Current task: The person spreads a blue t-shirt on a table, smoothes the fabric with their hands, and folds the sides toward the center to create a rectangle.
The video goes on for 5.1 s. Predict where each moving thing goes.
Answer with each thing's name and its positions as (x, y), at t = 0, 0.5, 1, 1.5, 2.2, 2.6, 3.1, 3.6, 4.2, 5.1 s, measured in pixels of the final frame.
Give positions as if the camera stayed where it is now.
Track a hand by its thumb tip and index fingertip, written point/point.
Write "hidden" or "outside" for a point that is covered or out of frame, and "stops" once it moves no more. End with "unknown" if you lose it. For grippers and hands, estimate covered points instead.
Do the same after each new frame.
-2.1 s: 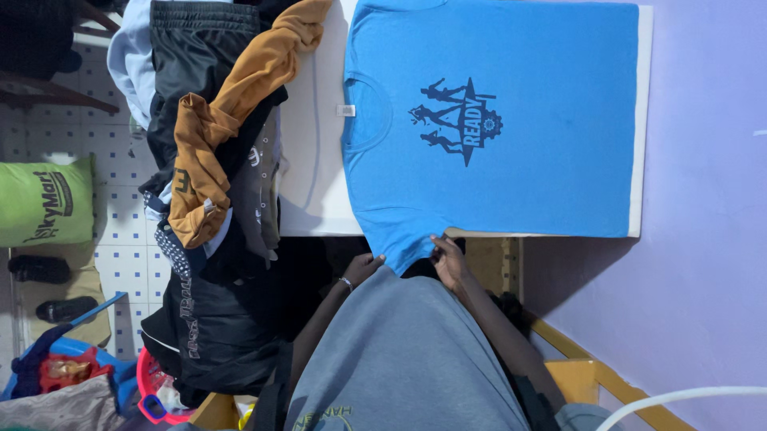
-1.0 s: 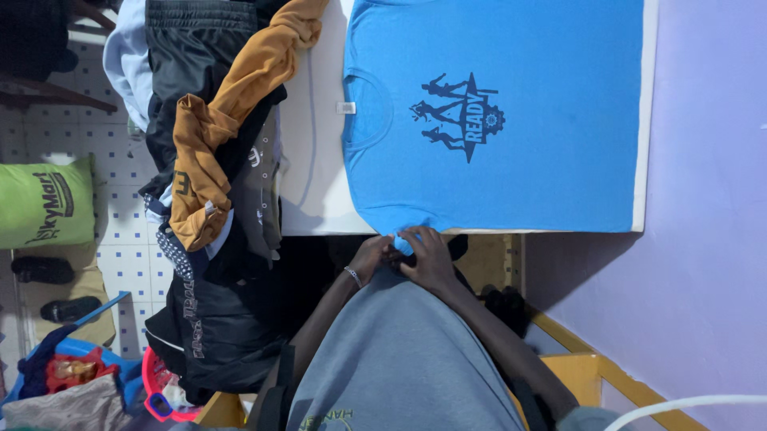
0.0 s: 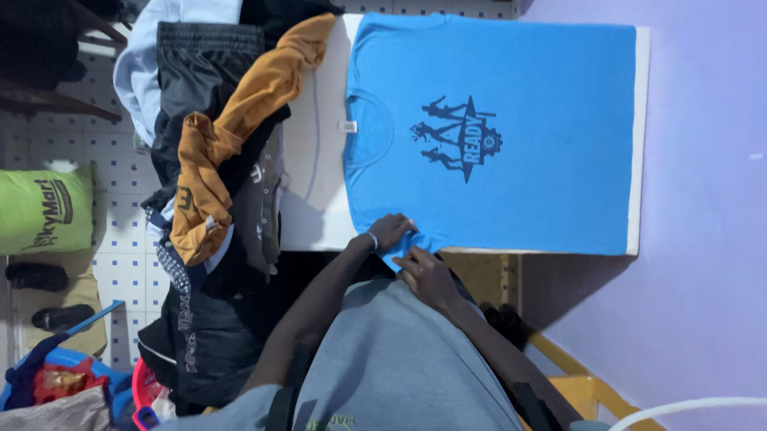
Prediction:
left hand: (408, 228)/(415, 230) (381, 202)/(380, 217) (371, 212)/(365, 214) (375, 222)/(366, 217) (372, 217)/(367, 215) (373, 217)/(366, 214) (368, 220)/(357, 219) (368, 217)/(361, 217) (365, 218)/(355, 221) (402, 176)/(393, 172)
right hand: (405, 271)/(394, 258) (415, 206)/(409, 198) (421, 181)/(419, 168) (447, 194)/(440, 182) (392, 172)/(399, 154) (401, 172)/(396, 158) (406, 173)/(399, 154) (401, 173)/(396, 157) (405, 163)/(401, 145) (449, 198)/(450, 195)

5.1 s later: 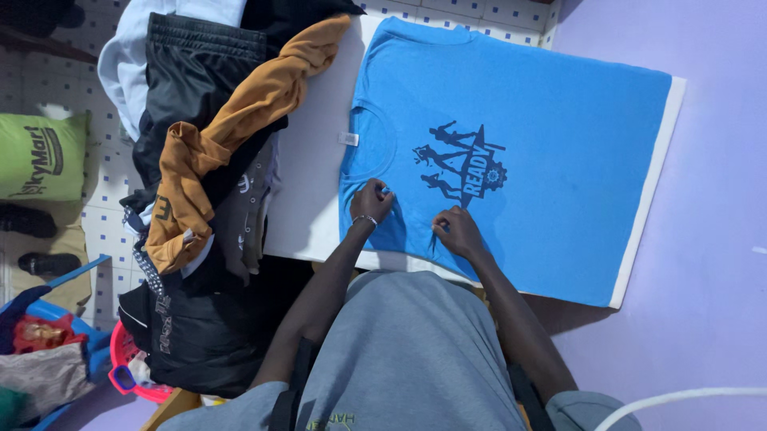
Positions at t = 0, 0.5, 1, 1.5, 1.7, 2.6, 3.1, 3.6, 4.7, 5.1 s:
left hand: (391, 195)/(383, 190) (394, 194)/(387, 190) (397, 212)/(397, 192) (398, 229)/(394, 199) (391, 230)/(385, 199) (377, 242)/(373, 210) (391, 216)/(400, 189) (383, 219)/(390, 188) (387, 219)/(394, 187) (376, 220)/(382, 187)
right hand: (434, 229)/(436, 225) (434, 226)/(440, 221) (428, 229)/(437, 225) (430, 227)/(442, 226) (431, 226)/(441, 222) (387, 186)/(393, 180) (392, 227)/(399, 200) (416, 241)/(431, 218) (411, 227)/(428, 205) (420, 244)/(438, 224)

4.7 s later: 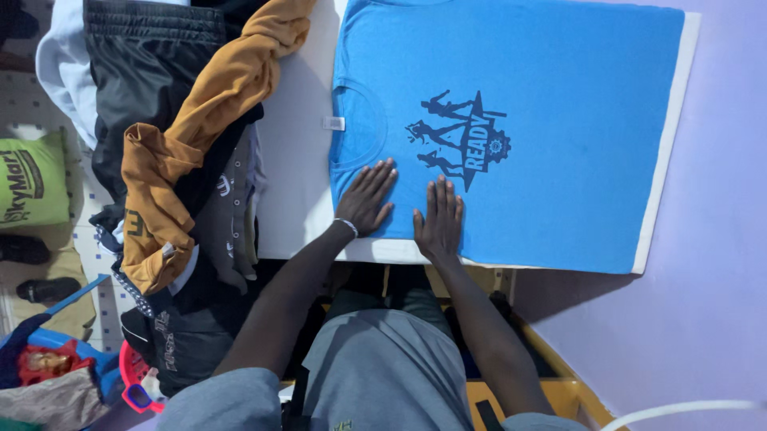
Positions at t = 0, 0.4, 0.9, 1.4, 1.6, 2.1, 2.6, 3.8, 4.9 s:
blue t-shirt with READY print: (497, 142) (497, 142) (497, 142) (497, 142) (497, 142) (497, 142) (497, 142) (497, 142) (523, 125)
left hand: (391, 204)/(394, 169) (379, 206)/(381, 171) (374, 211)/(376, 176) (403, 207)/(410, 174) (402, 206)/(409, 174) (390, 194)/(383, 157) (385, 191)/(378, 156) (412, 35)/outside (403, 0)/outside
right hand: (417, 210)/(433, 183) (429, 226)/(446, 202) (448, 257)/(466, 235) (404, 208)/(409, 178) (403, 209)/(409, 180) (408, 203)/(415, 171) (415, 201)/(419, 168) (428, 91)/(432, 56) (424, 54)/(428, 35)

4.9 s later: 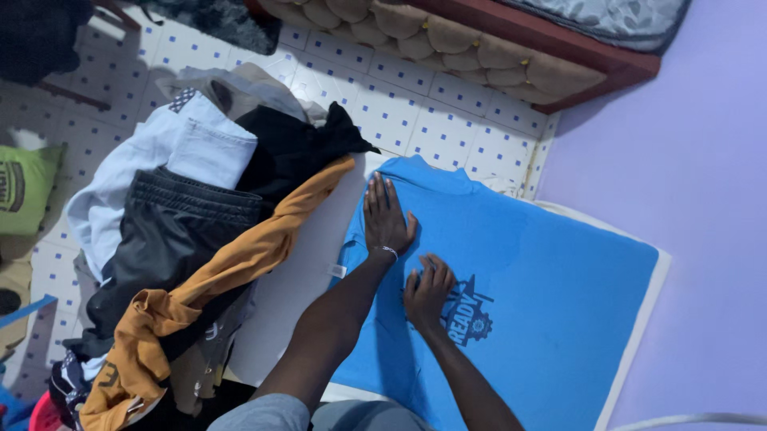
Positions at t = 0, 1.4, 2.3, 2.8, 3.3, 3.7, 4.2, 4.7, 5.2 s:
blue t-shirt with READY print: (489, 304) (485, 299) (481, 308) (480, 311) (478, 314) (479, 315) (476, 312) stops
left hand: (409, 213)/(384, 181) (405, 211)/(383, 178) (399, 210)/(383, 183) (383, 178)/(386, 181) (378, 177)/(383, 178) (382, 181)/(383, 187) (384, 185)/(380, 189) (382, 179)/(381, 190) (382, 178)/(382, 183)
right hand: (414, 270)/(422, 255) (474, 214)/(470, 193) (446, 222)/(450, 226) (429, 248)/(431, 244) (438, 259)/(440, 258) (445, 258)/(447, 255) (432, 259)/(434, 258) (473, 190)/(474, 206) (474, 194)/(483, 195)

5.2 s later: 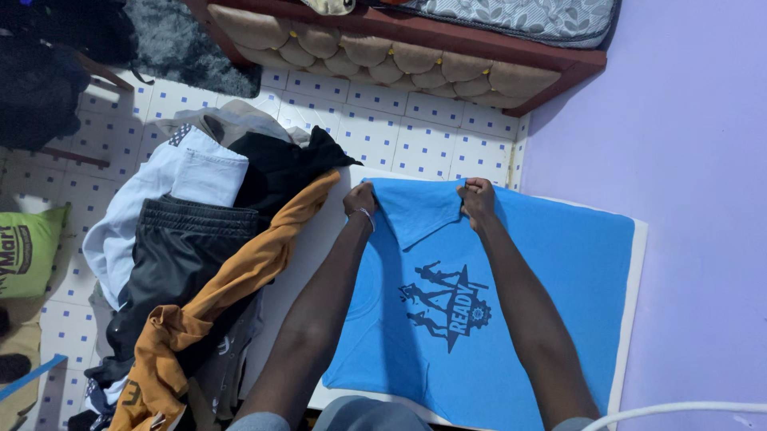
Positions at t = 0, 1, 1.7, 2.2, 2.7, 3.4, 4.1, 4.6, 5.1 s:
left hand: (371, 182)/(373, 187) (399, 207)/(361, 185) (412, 248)/(369, 230) (383, 201)/(373, 203) (372, 190)/(360, 182) (427, 224)/(425, 192) (433, 250)/(443, 221) (420, 229)/(419, 199) (411, 214)/(398, 182)
right hand: (459, 184)/(467, 184) (449, 199)/(456, 185) (448, 207)/(462, 186) (449, 208)/(463, 188) (449, 206)/(464, 187) (455, 188)/(463, 185) (455, 200)/(458, 180) (426, 222)/(429, 199) (418, 231)/(423, 198)

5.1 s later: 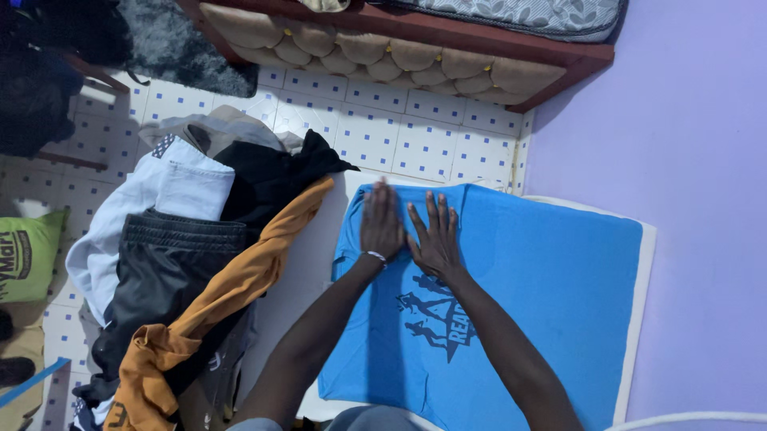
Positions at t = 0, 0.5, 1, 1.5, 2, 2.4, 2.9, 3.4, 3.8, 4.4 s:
left hand: (401, 220)/(387, 187) (387, 210)/(373, 177) (410, 234)/(405, 203) (409, 294)/(409, 254) (402, 222)/(398, 191) (380, 214)/(360, 178) (398, 264)/(394, 235) (373, 325)/(381, 289) (354, 365)/(359, 323) (353, 382)/(354, 344)
right hand: (408, 237)/(413, 203) (433, 220)/(446, 192) (401, 218)/(404, 190) (411, 219)/(419, 189) (401, 227)/(408, 196) (424, 218)/(445, 186) (399, 260)/(404, 233) (391, 316)/(389, 286) (395, 343)/(384, 314) (404, 372)/(391, 344)

